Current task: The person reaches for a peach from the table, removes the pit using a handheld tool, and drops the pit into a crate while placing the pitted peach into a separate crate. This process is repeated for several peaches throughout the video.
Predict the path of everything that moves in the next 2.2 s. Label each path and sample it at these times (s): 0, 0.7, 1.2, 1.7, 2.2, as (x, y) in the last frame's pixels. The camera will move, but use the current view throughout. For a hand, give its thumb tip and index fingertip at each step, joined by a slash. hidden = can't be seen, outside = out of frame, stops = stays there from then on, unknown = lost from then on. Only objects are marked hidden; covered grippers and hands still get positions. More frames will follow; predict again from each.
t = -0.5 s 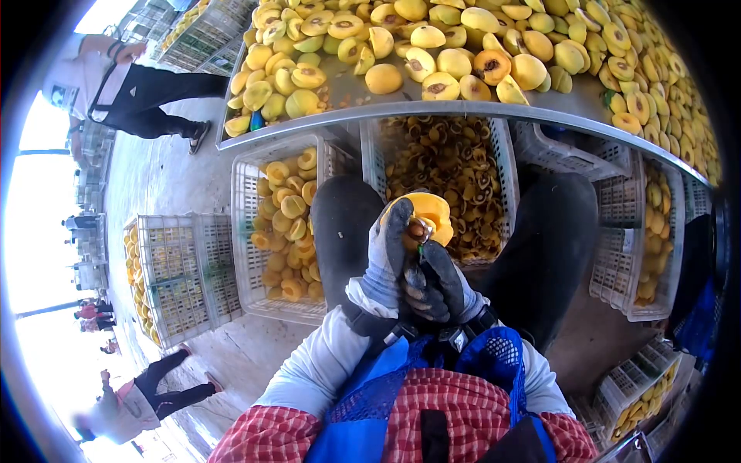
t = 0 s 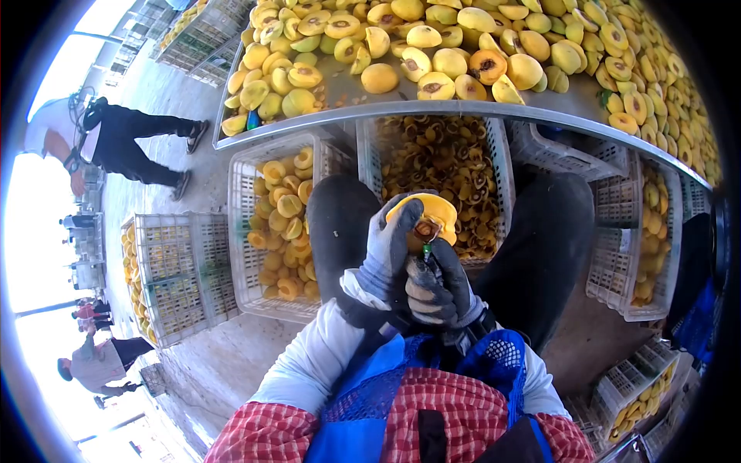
yellow peach half: (428, 213) (277, 207) hidden hidden hidden
metal pitting tool with green band: (426, 249) (437, 224) (451, 186) (442, 195) (440, 218)
yellow peach half: (380, 79) (380, 79) (396, 72) (432, 166) (432, 185)
left hand: (414, 203)/(429, 199) (287, 201)/(273, 195) (407, 79)/(383, 60) (427, 147)/(428, 144) (431, 172)/(431, 159)
right hand: (439, 239)/(426, 279) (447, 219)/(429, 249) (460, 190)/(437, 213) (438, 206)/(438, 191) (431, 226)/(421, 221)

